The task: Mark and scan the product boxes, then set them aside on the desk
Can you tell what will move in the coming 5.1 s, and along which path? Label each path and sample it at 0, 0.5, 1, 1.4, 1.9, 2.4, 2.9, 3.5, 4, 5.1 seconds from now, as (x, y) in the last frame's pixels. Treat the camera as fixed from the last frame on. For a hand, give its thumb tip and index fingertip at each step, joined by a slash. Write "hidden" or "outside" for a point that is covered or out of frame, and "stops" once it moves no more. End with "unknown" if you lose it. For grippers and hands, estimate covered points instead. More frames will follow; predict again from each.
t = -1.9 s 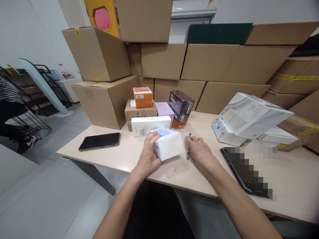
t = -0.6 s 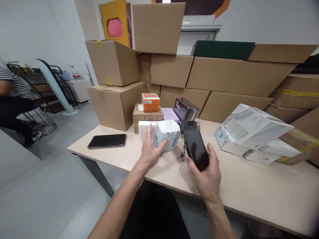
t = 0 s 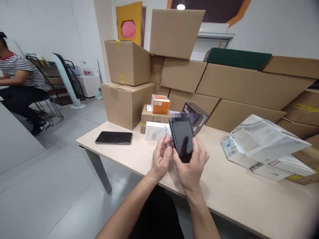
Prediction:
blue and white floral tissue pack: (168, 132) hidden hidden hidden hidden hidden (176, 138) (234, 155) (205, 133) (209, 132)
black handheld scanner: (182, 138) (179, 140) (181, 140) (180, 139) (183, 140) (237, 172) (244, 187) hidden hidden (252, 191)
white Super Meal box: (268, 139) (268, 139) (268, 139) (268, 139) (268, 139) (268, 139) (268, 139) (268, 139) (268, 139) (180, 140)
right hand: (175, 149)/(194, 137) (173, 150)/(190, 139) (173, 150)/(193, 139) (174, 150)/(194, 139) (174, 151)/(196, 140) (230, 179)/(254, 167) (239, 190)/(254, 184) (230, 171)/(252, 160) (206, 135)/(209, 136) (199, 147)/(209, 127)

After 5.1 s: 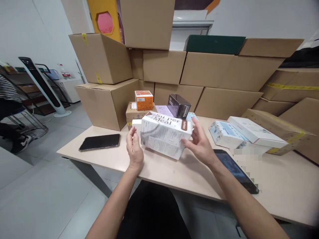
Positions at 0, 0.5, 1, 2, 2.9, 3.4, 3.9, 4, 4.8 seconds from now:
black pen: (177, 148) (177, 148) (177, 148) (177, 148) (232, 150) (191, 162) (188, 167) (187, 165) (187, 160)
white Super Meal box: (165, 135) (165, 136) (165, 138) (168, 144) (170, 145) stops
left hand: (135, 134)/(136, 127) (137, 139)/(140, 134) (142, 150)/(133, 134) (159, 154)/(148, 130) (158, 154)/(149, 132) (159, 154)/(151, 132) (159, 153)/(151, 133) (158, 152)/(152, 133) (155, 152)/(152, 133)
right hand: (183, 138)/(192, 117) (181, 149)/(183, 127) (181, 154)/(181, 134) (191, 136)/(179, 134) (219, 136)/(214, 132) (179, 148)/(180, 148) (180, 148)/(180, 151) (180, 148)/(179, 149) (194, 153)/(188, 152)

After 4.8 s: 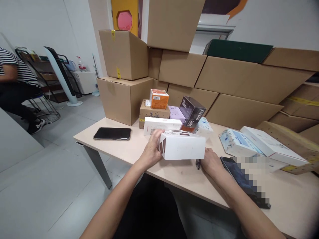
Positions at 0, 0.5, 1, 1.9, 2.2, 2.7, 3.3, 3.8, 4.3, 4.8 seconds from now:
black handheld scanner: (243, 181) (239, 177) (228, 173) (210, 197) (198, 196) (196, 193) (192, 190) (193, 190) (197, 191) (242, 180)
left hand: (165, 149)/(165, 131) (164, 150)/(164, 130) (167, 150)/(165, 131) (151, 152)/(156, 143) (176, 202)/(174, 182) (179, 195)/(177, 177) (175, 190)/(173, 172) (175, 188)/(173, 171) (175, 190)/(175, 174) (170, 168)/(170, 154)
right hand: (202, 157)/(196, 155) (232, 179)/(259, 174) (223, 178)/(240, 168) (193, 204)/(218, 194) (180, 200)/(206, 192) (179, 194)/(203, 188) (175, 191)/(199, 186) (176, 190)/(200, 185) (177, 190)/(205, 187) (230, 182)/(256, 176)

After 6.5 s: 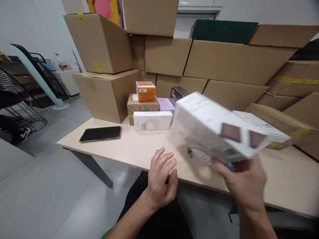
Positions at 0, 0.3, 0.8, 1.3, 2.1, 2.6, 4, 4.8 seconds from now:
black pen: (190, 151) (190, 151) (190, 151) (190, 151) (190, 151) (190, 151) (190, 151) (187, 141)
white Super Meal box: (218, 129) (240, 108) (209, 115) stops
blue and white floral tissue pack: (230, 131) (230, 131) (230, 131) (231, 127) (172, 143) (169, 138) (167, 135) (169, 141)
left hand: (171, 171)/(178, 162) (170, 156)/(174, 148) (170, 158)/(174, 149) (171, 159)/(176, 152) (148, 137)/(145, 131) (149, 136)/(152, 132) (156, 141)/(150, 136) (163, 153)/(165, 144)
right hand: (211, 153)/(228, 141) (228, 121)/(251, 118) (204, 121)/(214, 121) (217, 130)/(227, 126) (182, 148)/(174, 137) (181, 139)/(181, 132) (189, 136)/(184, 138) (189, 144)/(192, 149)

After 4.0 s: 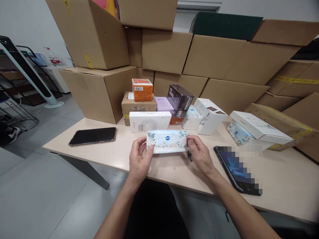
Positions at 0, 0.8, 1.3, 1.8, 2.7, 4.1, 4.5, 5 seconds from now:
black pen: (189, 151) (187, 144) (209, 130) (186, 138) (190, 142) (197, 149) stops
black handheld scanner: (237, 170) (237, 170) (237, 170) (237, 170) (237, 170) (237, 170) (234, 169) (221, 169)
blue and white floral tissue pack: (167, 141) (168, 148) (168, 147) (167, 148) (163, 147) (168, 148) (170, 153) (157, 153)
left hand: (153, 145)/(147, 139) (161, 158)/(164, 148) (165, 157)/(169, 147) (165, 158)/(168, 149) (166, 158)/(167, 148) (161, 155)/(165, 147) (153, 160)/(155, 153) (173, 171)/(180, 166)
right hand: (190, 139)/(184, 141) (189, 147)/(192, 152) (215, 128)/(201, 124) (174, 134)/(172, 134) (175, 137)/(174, 144) (204, 145)/(205, 134) (224, 172)/(245, 167) (208, 175)/(233, 163)

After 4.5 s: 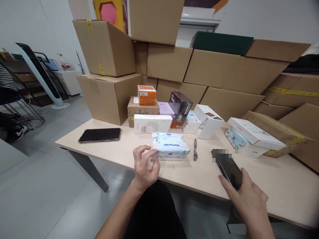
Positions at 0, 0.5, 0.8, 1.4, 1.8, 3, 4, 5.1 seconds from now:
black handheld scanner: (229, 169) (216, 167) (181, 159) (177, 157) (177, 156) (186, 157) (221, 164) (221, 164)
blue and white floral tissue pack: (170, 145) (160, 146) (160, 146) (160, 146) (160, 146) (160, 146) (170, 145) (227, 130)
left hand: (154, 157)/(157, 150) (173, 168)/(179, 163) (169, 165)/(164, 146) (172, 168)/(165, 146) (171, 167)/(165, 147) (171, 168)/(165, 147) (159, 154)/(160, 145) (158, 154)/(158, 144)
right hand: (221, 174)/(241, 170) (205, 173)/(228, 164) (173, 165)/(194, 155) (173, 166)/(191, 155) (172, 167)/(191, 155) (179, 168)/(201, 156) (182, 159)/(184, 137) (222, 131)/(236, 128)

